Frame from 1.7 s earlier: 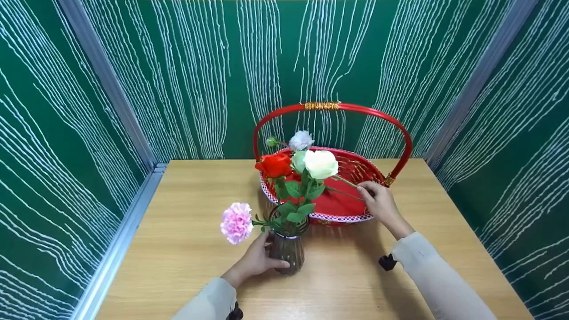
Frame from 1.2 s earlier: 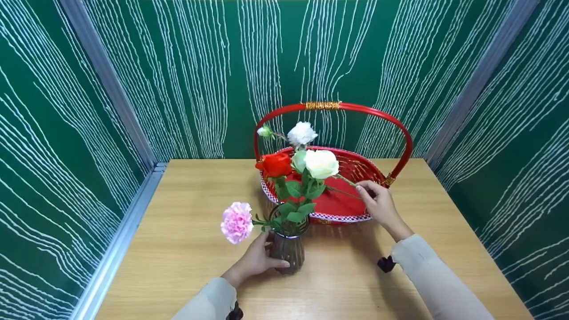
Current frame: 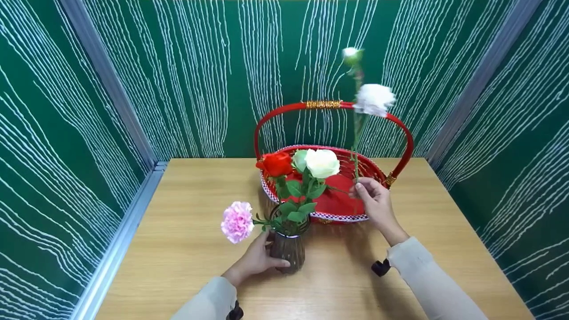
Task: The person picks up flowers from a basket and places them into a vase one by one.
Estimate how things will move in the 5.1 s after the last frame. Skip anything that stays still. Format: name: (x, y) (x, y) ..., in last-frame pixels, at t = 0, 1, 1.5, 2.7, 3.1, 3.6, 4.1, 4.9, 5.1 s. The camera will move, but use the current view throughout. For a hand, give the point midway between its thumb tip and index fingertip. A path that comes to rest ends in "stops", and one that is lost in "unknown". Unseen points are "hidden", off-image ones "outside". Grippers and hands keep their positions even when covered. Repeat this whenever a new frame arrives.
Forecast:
white peony stem with bud: (373, 100) (398, 113) (409, 113) (429, 123) (414, 143) (389, 154) (370, 159) (359, 188) (353, 192)
right hand: (365, 183) (360, 189) (362, 188) (350, 184) (341, 192) (326, 202) (321, 206) (315, 221) (317, 218)

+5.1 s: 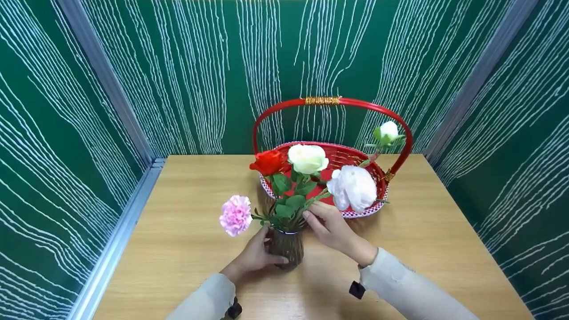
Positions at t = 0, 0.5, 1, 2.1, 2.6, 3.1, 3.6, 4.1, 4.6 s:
white peony stem with bud: (352, 188) (333, 192) hidden (341, 213) stops
right hand: (316, 214) (322, 197) unknown

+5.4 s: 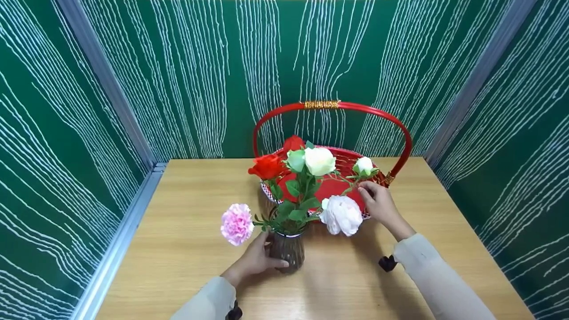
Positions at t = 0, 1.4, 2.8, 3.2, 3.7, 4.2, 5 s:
red rose with leafy stem: (295, 145) (344, 100) (435, 99) (443, 110) (457, 145) (470, 172) (482, 203)
right hand: (369, 186) (373, 183) (379, 194) (378, 201) (371, 214) (367, 227) (351, 221)

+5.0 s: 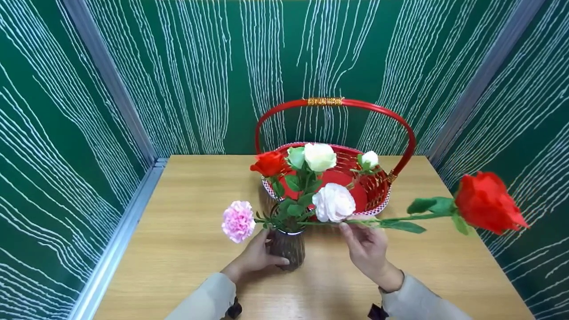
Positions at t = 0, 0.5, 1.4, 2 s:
red rose with leafy stem: (487, 204) (406, 169) (302, 169) (280, 203)
right hand: (354, 220) (332, 223) (306, 223) (304, 225)

